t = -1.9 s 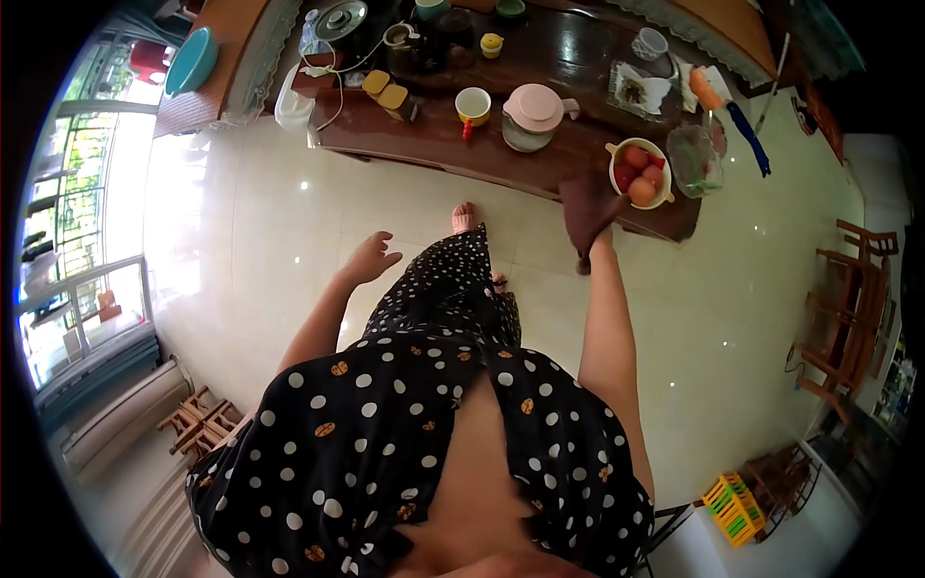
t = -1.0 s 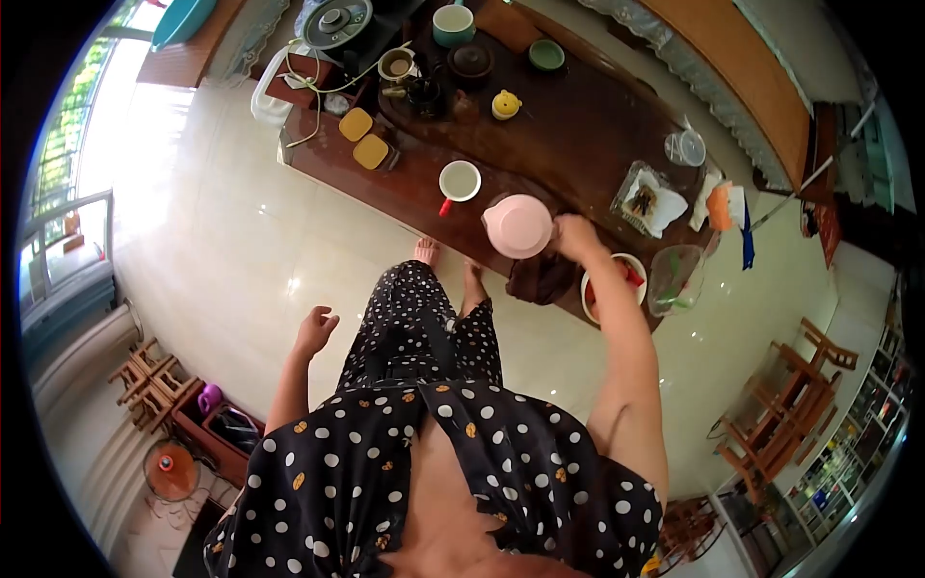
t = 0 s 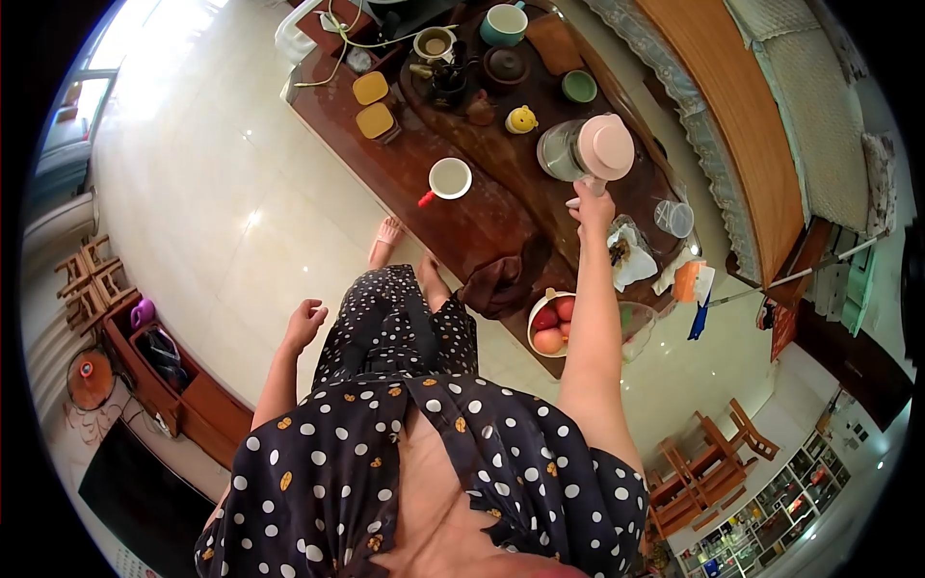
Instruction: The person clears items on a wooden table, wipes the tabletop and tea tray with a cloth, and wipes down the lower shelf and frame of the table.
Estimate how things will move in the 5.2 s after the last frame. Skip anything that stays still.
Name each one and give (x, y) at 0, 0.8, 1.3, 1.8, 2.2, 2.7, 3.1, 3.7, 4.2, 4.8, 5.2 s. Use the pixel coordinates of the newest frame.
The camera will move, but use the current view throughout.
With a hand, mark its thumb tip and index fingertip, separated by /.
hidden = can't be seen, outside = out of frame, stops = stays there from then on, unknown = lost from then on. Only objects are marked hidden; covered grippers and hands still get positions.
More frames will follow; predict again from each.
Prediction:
dark brown wiping cloth: (499, 285) (484, 283) (479, 279) (399, 172) (484, 264) (458, 256) (344, 173) (277, 119) (355, 155) (329, 119) (358, 177)
yellow mug with red handle: (449, 179) (449, 179) (402, 199) (302, 211) (424, 177) (446, 158) stops
pale green cable: (343, 46) (343, 46) (343, 46) (343, 46) (343, 46) (343, 46) (343, 46) (296, 45) (341, 46) stops
clear jar with mustard lid: (373, 88) (373, 88) (373, 88) (373, 88) (373, 88) (373, 88) (373, 88) (373, 88) (373, 88) (310, 87) (336, 82)
left hand: (325, 309)/(321, 304) (426, 215)/(410, 191) (390, 224)/(392, 217) (291, 243)/(295, 234) (405, 195)/(408, 185) (425, 182)/(424, 162) (320, 99)/(317, 81) (266, 50)/(266, 49) (317, 83)/(323, 60) (305, 89)/(320, 69) (327, 84)/(350, 63)
right hand: (577, 181)/(580, 185) (493, 257)/(525, 238) (530, 263)/(537, 268) (374, 163)/(389, 146) (518, 247)/(539, 246) (472, 246)/(495, 251) (329, 184)/(337, 164) (283, 79)/(288, 66) (350, 183)/(346, 158) (323, 121)/(324, 101) (348, 206)/(347, 186)

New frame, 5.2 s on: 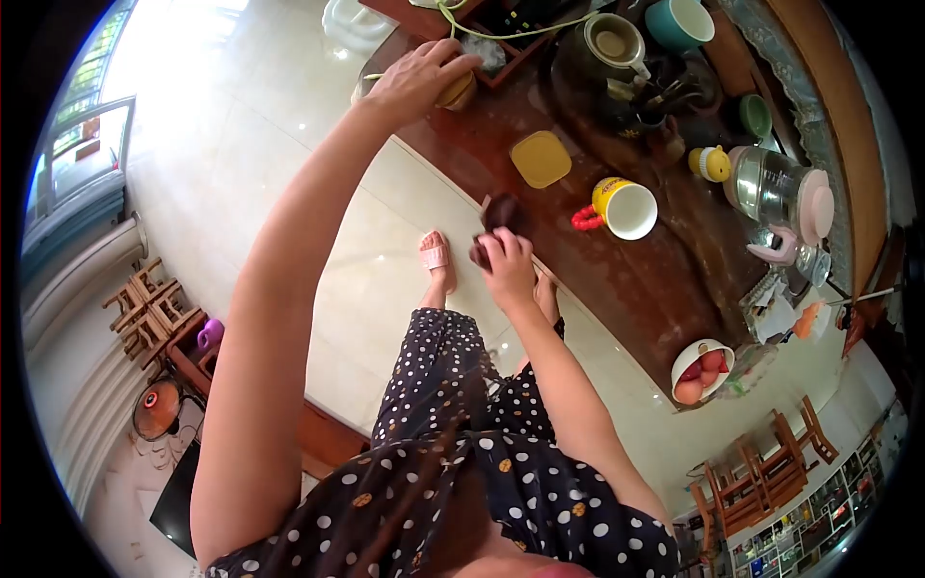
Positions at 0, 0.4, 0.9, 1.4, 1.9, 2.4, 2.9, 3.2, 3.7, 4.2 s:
dark brown wiping cloth: (497, 224) (515, 271) (506, 206) (583, 273) (626, 266) (629, 368) (640, 368) (618, 381) (686, 341) (664, 402)
yellow mug with red handle: (624, 208) (624, 208) (624, 208) (624, 208) (620, 205) (579, 172) stops
clear jar with mustard lid: (541, 159) (535, 160) (465, 147) (537, 120) (545, 119) stops
cream bowl of fruit: (702, 371) (702, 371) (702, 371) (702, 371) (702, 371) (702, 371) (696, 371) (677, 339) (634, 283) (647, 291)
left hand: (438, 90)/(479, 58) (520, 177)/(564, 146) (455, 177)/(440, 115) (518, 136)/(557, 92) (588, 218)/(584, 201) (548, 192)/(536, 178) (536, 248)/(522, 226) (649, 345)/(648, 323) (587, 279)/(591, 266) (552, 322)/(545, 299)
right hand: (485, 262)/(483, 239) (513, 280)/(527, 252) (500, 144)/(509, 110) (556, 305)/(571, 276) (607, 250)/(625, 230) (639, 364)/(655, 363) (670, 375)/(660, 364) (645, 363)/(629, 363) (680, 324)/(706, 313) (681, 418)/(686, 414)

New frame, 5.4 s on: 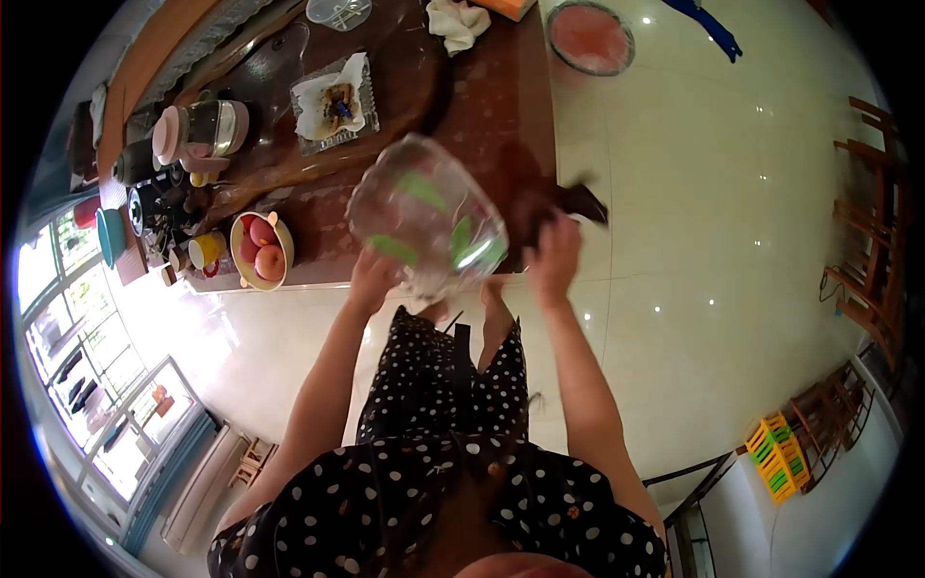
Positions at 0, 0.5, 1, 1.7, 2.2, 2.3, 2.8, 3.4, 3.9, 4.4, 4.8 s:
dark brown wiping cloth: (546, 202) (517, 81) (511, 185) (713, 218) (697, 162) (684, 124) outside (546, 13) outside outside outside
glass dish with green leaf pattern: (426, 217) (372, 245) (367, 237) stops
orange tissue pack: (506, 7) (506, 7) (506, 7) outside (506, 13) (522, 77) (473, 174) (472, 185) stops
crumpled white cloth: (457, 23) (457, 23) (457, 23) (457, 23) (457, 23) (457, 23) (457, 23) (483, 76) (475, 109) (470, 102) (472, 114)
left hand: (393, 261)/(392, 243) (344, 275)/(342, 262) (338, 286)/(311, 273) outside/(501, 19) (519, 33)/(513, 32) (522, 96)/(516, 98) (481, 190)/(450, 175) (497, 82)/(474, 84) (497, 94)/(462, 103) (526, 85)/(479, 88) outside/(316, 16)
right hand: (527, 245)/(542, 222) (517, 114)/(518, 87) (515, 189)/(495, 166) (711, 216)/(714, 201) (700, 169)/(703, 152) (686, 135)/(688, 117) (531, 1)/outside (533, 39)/(511, 27) outside outside outside

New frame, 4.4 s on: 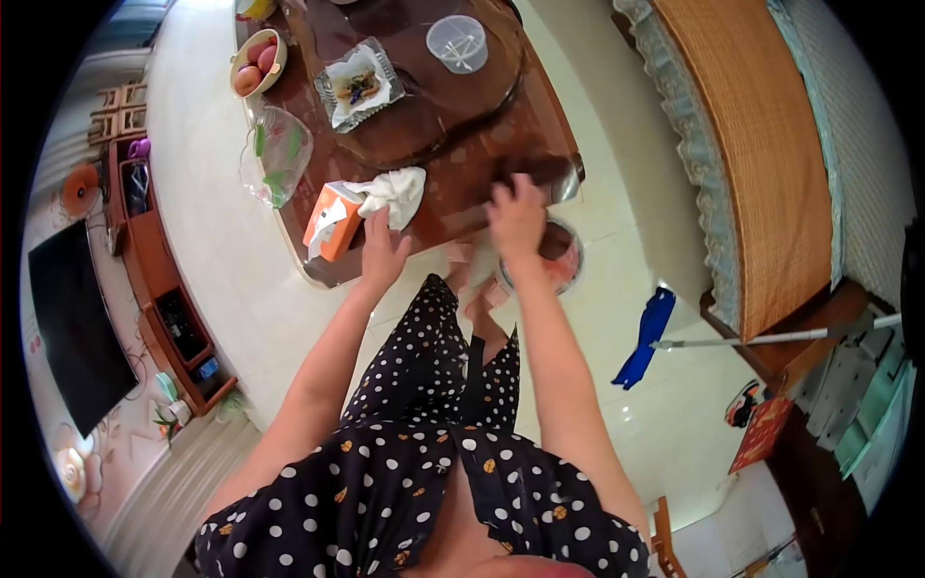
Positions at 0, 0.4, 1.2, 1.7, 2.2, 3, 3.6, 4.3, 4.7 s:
dark brown wiping cloth: (523, 182) (542, 158) (572, 175) (527, 83) (436, 68) (430, 29) (427, 8) (422, 87) (377, 102)
clear plastic cotton swab tub: (457, 45) (457, 45) (462, 198) stops
square glass ashtray lined with tissue: (358, 85) (358, 85) (358, 85) (358, 85) (358, 85) (360, 96) (439, 159) (469, 158) (473, 154)
left hand: (406, 238)/(388, 205) (444, 101)/(402, 54) (489, 204)/(422, 183) (505, 204)/(432, 179) (482, 153)/(423, 153) (381, 107)/(382, 118) (471, 189)/(456, 213) (522, 185)/(503, 214) (525, 176)/(509, 206)
right hand: (494, 204)/(497, 185) (565, 155)/(563, 135) (591, 193)/(579, 184) (542, 97)/(532, 78) (452, 96)/(430, 78) unknown

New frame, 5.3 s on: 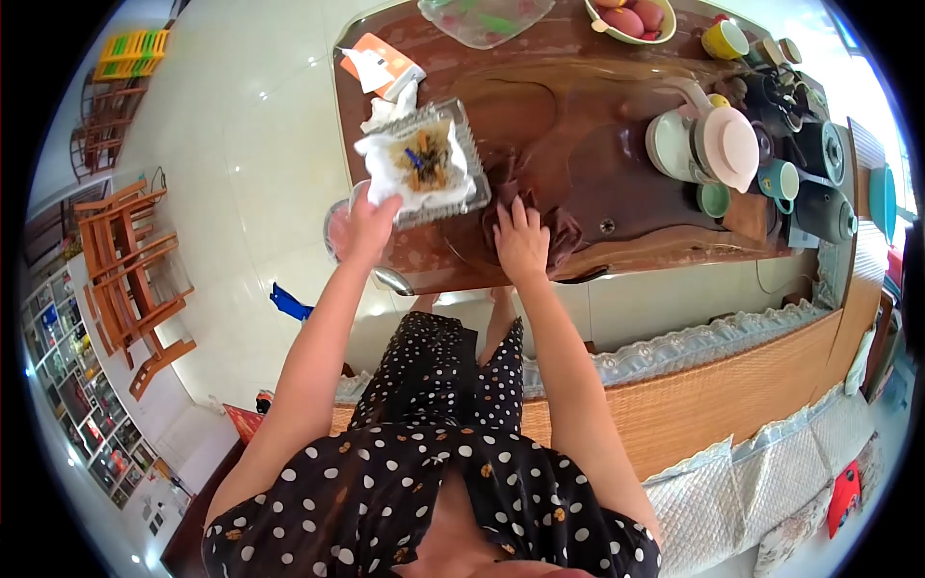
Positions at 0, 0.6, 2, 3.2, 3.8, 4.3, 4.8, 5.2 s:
dark brown wiping cloth: (529, 220) (599, 103) (656, 239) (639, 212) (638, 200) (667, 159) (635, 240) (704, 288)
glass pitcher with pink lid: (702, 146) (702, 146) (680, 139) (564, 233) (588, 186) (607, 103) (610, 106) (619, 107)
square glass ashtray lined with tissue: (423, 165) (473, 118) hidden (508, 111) stops
left hand: (398, 196)/(387, 181) (442, 133)/(430, 119) (679, 111)/(690, 106) (558, 278)/(543, 257) (575, 233)/(562, 212) (597, 148)/(582, 138) (602, 153)/(569, 129) (683, 225)/(659, 197)
right hand: (498, 228)/(503, 206) (554, 129)/(584, 104) (650, 268)/(658, 249) (625, 208)/(630, 194) (610, 236)/(633, 209) (661, 164)/(680, 144) (626, 271)/(625, 253) (704, 293)/(708, 284)

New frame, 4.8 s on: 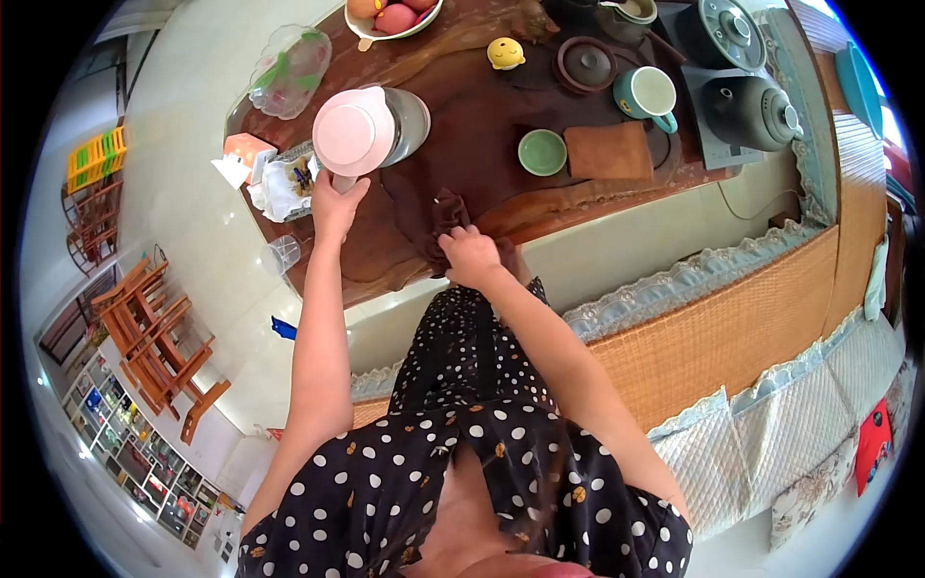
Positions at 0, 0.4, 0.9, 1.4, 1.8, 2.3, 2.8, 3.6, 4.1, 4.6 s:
dark brown wiping cloth: (457, 231) (554, 257) (548, 142) (508, 178) (608, 259) (653, 244) (567, 133) (680, 149) (688, 199) (716, 186)
small green teacup: (542, 152) (542, 152) (483, 181) (435, 191) stops
folded tan tea towel: (608, 150) (608, 150) (608, 150) (608, 150) (608, 150) (613, 158) (520, 225) (564, 143) stops
left hand: (366, 181)/(344, 169) (486, 205)/(466, 181) (469, 191)/(468, 161) (426, 199)/(417, 178) (483, 224)/(472, 209) (598, 169)/(589, 162) (502, 257)/(493, 229) (536, 164)/(495, 143) (559, 204)/(519, 158) (559, 205)/(519, 155)
right hand: (452, 265)/(448, 247) (546, 265)/(567, 249) (548, 148)/(564, 124) (490, 211)/(502, 185) (598, 264)/(617, 251) (651, 260)/(658, 241) (531, 161)/(529, 130) (671, 141)/(680, 113) (696, 197)/(708, 184) (719, 186)/(723, 181)

